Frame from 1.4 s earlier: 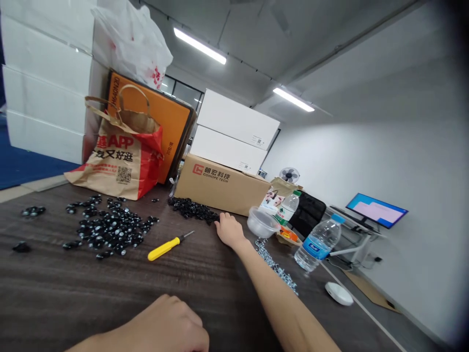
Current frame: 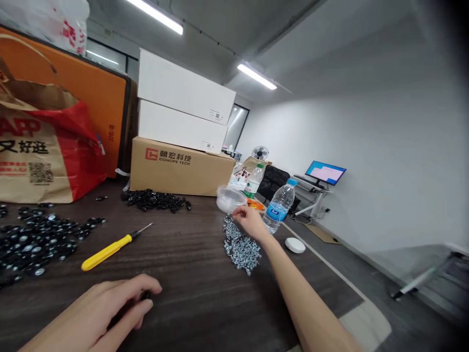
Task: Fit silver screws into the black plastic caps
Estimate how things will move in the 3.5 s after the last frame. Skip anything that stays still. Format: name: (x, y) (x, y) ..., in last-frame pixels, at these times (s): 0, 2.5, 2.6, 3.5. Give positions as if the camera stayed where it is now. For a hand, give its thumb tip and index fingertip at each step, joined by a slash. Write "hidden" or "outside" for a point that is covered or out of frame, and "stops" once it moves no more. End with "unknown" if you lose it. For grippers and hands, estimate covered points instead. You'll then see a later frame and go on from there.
black plastic cap: (146, 295) hidden (151, 313) (152, 276)
right hand: (229, 211)/(231, 211) (171, 276)/(173, 277) (168, 271)/(171, 273) (174, 268)/(168, 270)

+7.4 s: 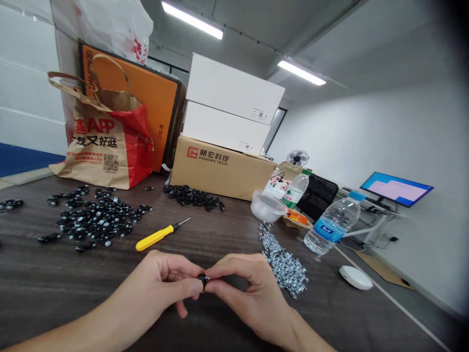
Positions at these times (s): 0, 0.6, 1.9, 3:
left hand: (206, 285)/(208, 283) (204, 284)/(207, 278) (204, 277)/(216, 276) (204, 280)/(215, 276)
right hand: (205, 282)/(202, 281) (203, 280)/(203, 280) (202, 278)/(202, 281) (207, 280)/(211, 292)

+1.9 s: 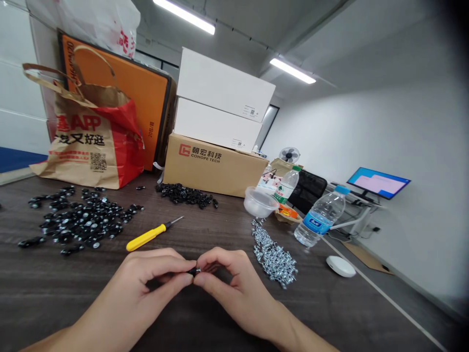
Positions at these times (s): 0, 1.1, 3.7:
black plastic cap: (193, 273) (195, 275) (195, 283)
small silver screw: (198, 271) (201, 274) (199, 283)
left hand: (196, 273)/(208, 271) (195, 276)/(206, 272) (191, 292)/(197, 271)
right hand: (194, 274)/(193, 277) (199, 275)/(202, 287) (237, 224)/(241, 242)

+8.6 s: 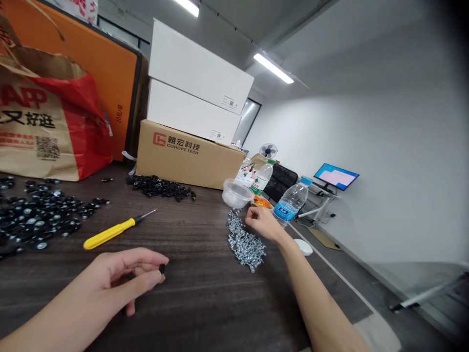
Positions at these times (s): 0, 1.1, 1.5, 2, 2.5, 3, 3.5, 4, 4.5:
black plastic cap: (162, 269) (162, 272) (162, 273) (162, 275) (162, 277) (163, 276) (163, 276) (156, 261) (159, 263)
small silver screw: hidden (198, 250) (195, 253) hidden hidden hidden (165, 292) (145, 341) (134, 337)
left hand: (170, 272)/(171, 268) (164, 274)/(167, 268) (165, 277)/(167, 272) (166, 279)/(167, 274) (165, 281)/(168, 275) (166, 279)/(168, 275) (166, 281)/(168, 278) (161, 265)/(160, 261) (164, 268)/(165, 262)
right hand: (240, 217)/(244, 219) (205, 249)/(199, 253) (200, 252)/(199, 255) (200, 263)/(195, 267) (172, 277)/(174, 275) (177, 274)/(169, 278) (174, 277)/(166, 286) outside/(149, 343) outside/(132, 347)

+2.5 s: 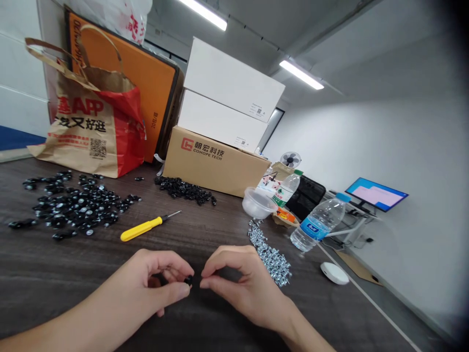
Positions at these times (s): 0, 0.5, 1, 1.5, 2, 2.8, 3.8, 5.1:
black plastic cap: (188, 282) (190, 281) (190, 281) (182, 264) (186, 266) (189, 281) (191, 272) (192, 283)
small silver screw: hidden hidden (193, 297) (173, 345) (163, 338) (194, 283) (196, 270) hidden
left hand: (192, 286)/(193, 280) (193, 285)/(194, 280) (193, 287)/(194, 283) (188, 269)/(186, 264) (192, 273)/(191, 266) (190, 288)/(193, 283) (193, 279)/(193, 275) (198, 285)/(194, 307)
right hand: (200, 283)/(202, 282) (204, 281)/(198, 284) (201, 283)/(194, 292) outside/(177, 348) outside/(160, 348) (199, 284)/(189, 289) (195, 274)/(189, 271) (195, 280)/(202, 301)

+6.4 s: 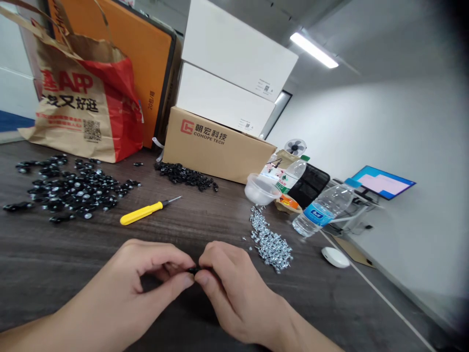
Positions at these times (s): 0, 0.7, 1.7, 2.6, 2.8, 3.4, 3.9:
left hand: (193, 271)/(194, 277) (194, 271)/(197, 281) (195, 271)/(192, 295) (199, 278)/(187, 308) (199, 278)/(188, 304) (194, 272)/(188, 287) (196, 290)/(182, 301)
right hand: (200, 276)/(202, 285) (196, 266)/(210, 289) (198, 264)/(208, 292) (200, 271)/(212, 294) (198, 273)/(208, 293) (198, 259)/(207, 284) (185, 236)/(203, 244)

